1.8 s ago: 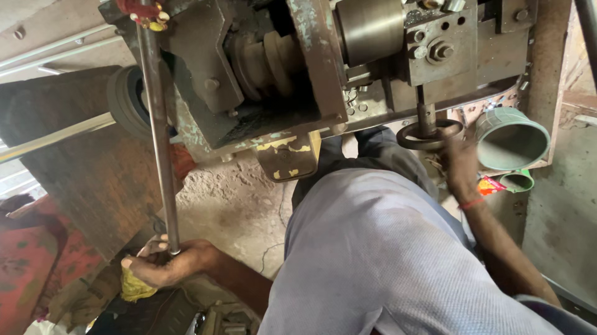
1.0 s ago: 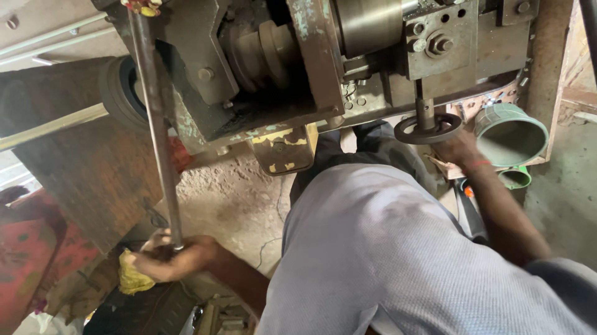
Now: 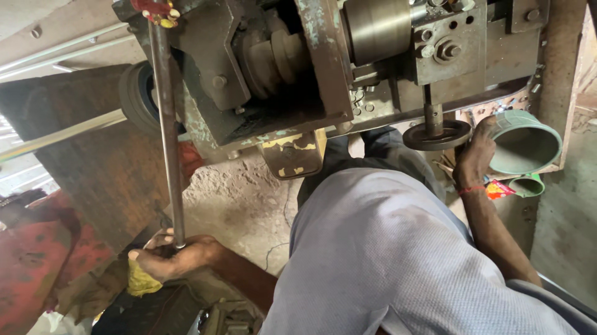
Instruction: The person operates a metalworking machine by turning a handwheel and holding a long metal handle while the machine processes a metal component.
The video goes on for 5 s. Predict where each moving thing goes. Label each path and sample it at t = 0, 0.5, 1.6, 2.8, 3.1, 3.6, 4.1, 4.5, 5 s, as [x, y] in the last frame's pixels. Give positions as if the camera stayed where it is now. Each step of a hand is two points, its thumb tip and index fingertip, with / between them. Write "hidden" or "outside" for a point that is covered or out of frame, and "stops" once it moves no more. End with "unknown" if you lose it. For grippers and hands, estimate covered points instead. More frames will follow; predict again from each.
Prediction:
left hand: [135, 261]/[161, 244] [149, 254]/[132, 248] [128, 260]/[157, 248] [156, 243]/[131, 256] [153, 244]/[127, 251] [165, 246]/[141, 259] [128, 257]/[152, 247] [158, 236]/[132, 254] [153, 248]/[133, 253]
right hand: [491, 120]/[468, 143] [478, 124]/[457, 150] [423, 153]/[413, 158] [470, 127]/[453, 138] [421, 136]/[424, 131] [435, 143]/[436, 139] [430, 147]/[428, 138] [490, 126]/[460, 134] [496, 117]/[470, 136]

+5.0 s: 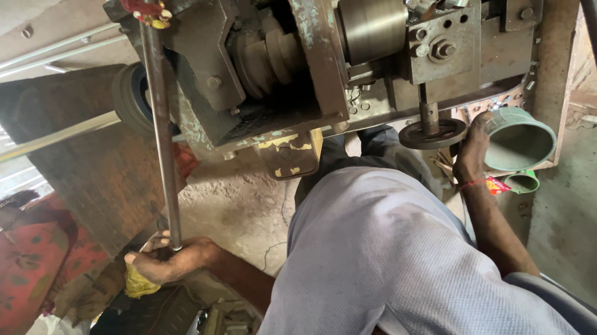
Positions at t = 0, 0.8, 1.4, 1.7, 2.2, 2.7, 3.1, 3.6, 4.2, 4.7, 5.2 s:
left hand: [151, 249]/[130, 254] [164, 247]/[144, 257] [148, 254]/[131, 247] [155, 249]/[133, 252] [157, 242]/[136, 257] [150, 248]/[130, 252] [165, 239]/[140, 254] [151, 247]/[130, 252] [154, 250]/[137, 252] [132, 263]/[158, 246] [159, 244]/[141, 247]
right hand: [493, 116]/[467, 135] [420, 155]/[418, 152] [441, 142]/[437, 134] [458, 133]/[438, 146] [486, 116]/[458, 132] [408, 144]/[415, 151] [416, 159]/[412, 152] [426, 150]/[417, 153] [489, 122]/[455, 131] [489, 111]/[464, 134] [426, 137]/[427, 138]

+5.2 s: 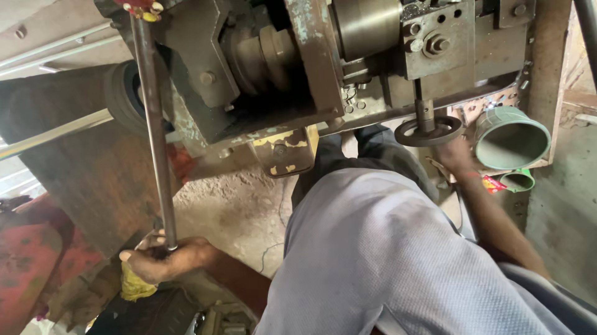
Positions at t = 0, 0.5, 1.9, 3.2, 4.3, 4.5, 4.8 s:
left hand: [156, 244]/[138, 247] [165, 243]/[146, 259] [125, 263]/[147, 251] [150, 236]/[126, 255] [141, 255]/[131, 245] [160, 235]/[135, 254] [152, 241]/[133, 251]
right hand: [424, 135]/[425, 136] [418, 143]/[416, 135] [488, 112]/[455, 130] [439, 141]/[432, 134] [478, 120]/[446, 127] [414, 143]/[414, 144] [441, 147]/[431, 149]

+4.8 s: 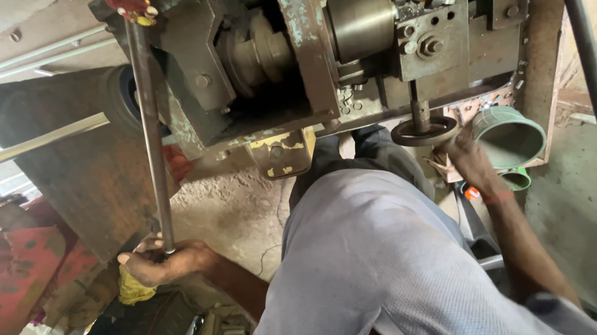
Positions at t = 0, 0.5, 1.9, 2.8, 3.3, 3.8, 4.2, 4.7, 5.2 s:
left hand: [147, 244]/[128, 254] [124, 268]/[141, 250] [141, 255]/[119, 254] [158, 248]/[135, 257] [119, 264]/[143, 256] [117, 266]/[147, 257] [120, 266]/[149, 253] [146, 241]/[125, 257] [157, 246]/[135, 263]
right hand: [436, 145]/[427, 148] [406, 147]/[401, 144] [467, 123]/[443, 139] [415, 145]/[412, 143] [412, 143]/[407, 153] [475, 116]/[449, 143] [480, 110]/[456, 136] [427, 139]/[427, 137] [418, 140]/[416, 132]

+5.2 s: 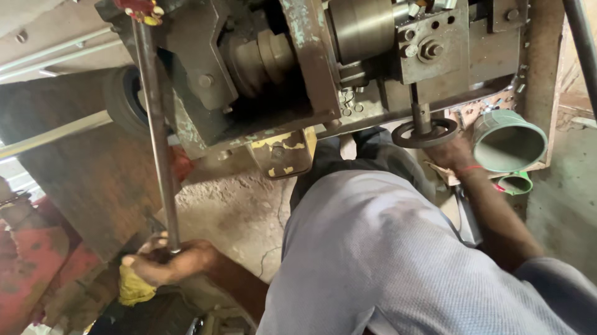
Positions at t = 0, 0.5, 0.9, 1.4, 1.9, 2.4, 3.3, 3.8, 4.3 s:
left hand: [156, 244]/[134, 261] [120, 266]/[139, 254] [142, 245]/[119, 256] [146, 247]/[127, 258] [142, 239]/[121, 261] [165, 249]/[146, 260] [121, 261]/[152, 256] [144, 248]/[123, 254] [144, 255]/[130, 252]
right hand: [416, 141]/[414, 133] [404, 147]/[404, 144] [476, 117]/[446, 139] [480, 111]/[451, 130] [418, 138]/[423, 141] [417, 143]/[415, 135] [478, 116]/[451, 136] [479, 114]/[451, 134] [433, 141]/[427, 141]

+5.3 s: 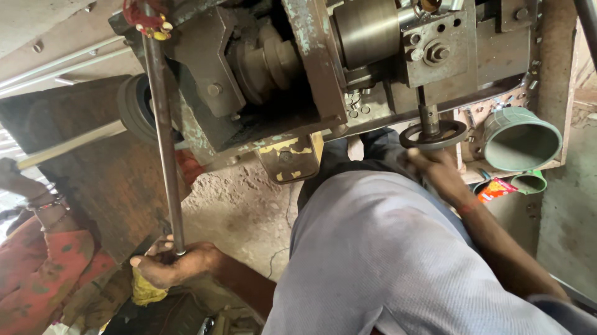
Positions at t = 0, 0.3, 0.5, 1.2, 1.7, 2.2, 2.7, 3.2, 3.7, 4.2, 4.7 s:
left hand: [151, 254]/[140, 253] [137, 267]/[162, 256] [137, 266]/[162, 255] [156, 259]/[142, 256] [170, 244]/[149, 268] [157, 253]/[140, 257] [164, 241]/[142, 261] [140, 268]/[163, 254] [162, 249]/[146, 261] [162, 249]/[139, 263] [139, 268]/[164, 255]
right hand: [418, 152]/[411, 160] [487, 118]/[459, 141] [485, 118]/[456, 144] [417, 143]/[423, 139] [431, 142]/[429, 137] [426, 140]/[428, 132] [488, 115]/[458, 138] [484, 123]/[460, 143] [436, 149]/[432, 147] [421, 154]/[413, 146] [421, 147]/[414, 155]

